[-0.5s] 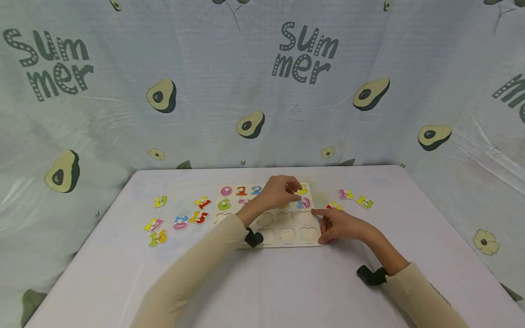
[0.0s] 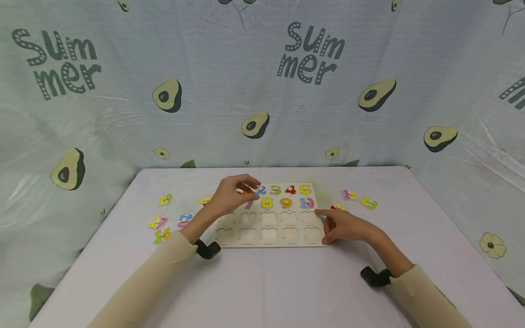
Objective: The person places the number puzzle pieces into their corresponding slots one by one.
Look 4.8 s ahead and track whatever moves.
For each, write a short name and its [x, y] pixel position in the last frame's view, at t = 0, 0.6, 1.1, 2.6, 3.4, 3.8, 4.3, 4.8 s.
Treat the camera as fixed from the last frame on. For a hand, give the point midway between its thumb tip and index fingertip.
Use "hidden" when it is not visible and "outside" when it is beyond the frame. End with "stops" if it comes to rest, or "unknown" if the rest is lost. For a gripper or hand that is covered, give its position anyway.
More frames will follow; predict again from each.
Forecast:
yellow and red number 11 puzzle piece: [204, 200] [204, 200] [207, 201] [227, 212] [228, 218] stops
left hand: [256, 191] [206, 196] [206, 200] [224, 210] [226, 216] stops

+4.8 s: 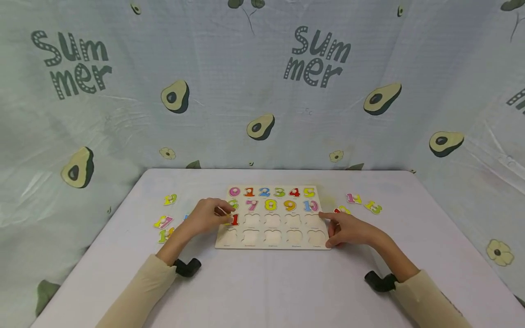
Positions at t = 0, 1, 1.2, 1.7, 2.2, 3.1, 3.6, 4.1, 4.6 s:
green and blue number 12 puzzle piece: hidden hidden hidden hidden [354, 233] [353, 233] [353, 234] [353, 227] [347, 222]
left hand: [229, 215] [179, 195] [172, 195] [172, 199] [187, 205] [211, 219] [218, 224] stops
right hand: [318, 230] [318, 230] [318, 230] [318, 229] [341, 208] [351, 232] [350, 233] [349, 227] [342, 222]

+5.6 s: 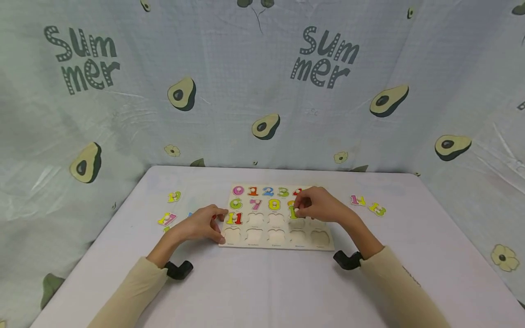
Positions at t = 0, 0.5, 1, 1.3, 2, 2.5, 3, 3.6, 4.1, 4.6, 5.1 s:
green and blue number 12 puzzle piece: [296, 211] [263, 211] [254, 218] stops
right hand: [292, 213] [259, 213] [251, 219] [251, 218] [250, 219] [250, 221] [260, 210] [311, 198] [353, 193] [376, 199] [375, 207]

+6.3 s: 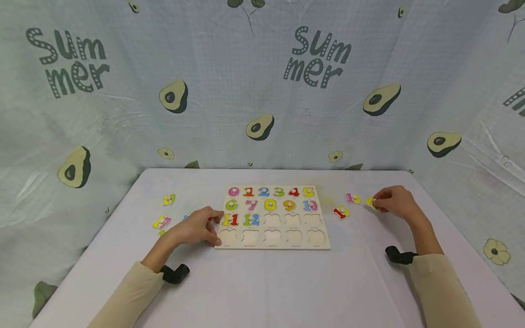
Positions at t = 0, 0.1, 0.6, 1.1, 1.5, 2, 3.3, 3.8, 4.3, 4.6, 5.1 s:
yellow and green number 13 puzzle piece: [373, 203] [372, 200] [357, 197] [346, 196] [336, 197] [319, 201] [271, 219] stops
right hand: [370, 201] [367, 200] [353, 196] [342, 196] [333, 197] [316, 200] [267, 219] stops

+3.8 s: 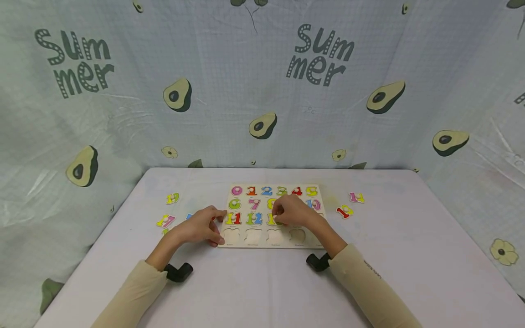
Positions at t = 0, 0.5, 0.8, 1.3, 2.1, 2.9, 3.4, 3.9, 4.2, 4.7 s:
right hand: [271, 219] [270, 218] [270, 219] [268, 217] [274, 207] [311, 193] [334, 188] [353, 186] [360, 188] [356, 196]

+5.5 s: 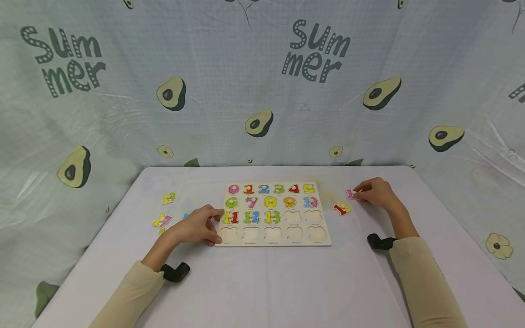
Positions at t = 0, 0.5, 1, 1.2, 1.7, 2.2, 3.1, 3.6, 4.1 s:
pink and yellow number 14 puzzle piece: [354, 194] [354, 194] [355, 190] [355, 188] [348, 186] [331, 190] [297, 210] [292, 216] [292, 217]
right hand: [351, 194] [352, 193] [353, 189] [352, 188] [344, 186] [328, 189] [295, 211] [289, 217] [289, 217]

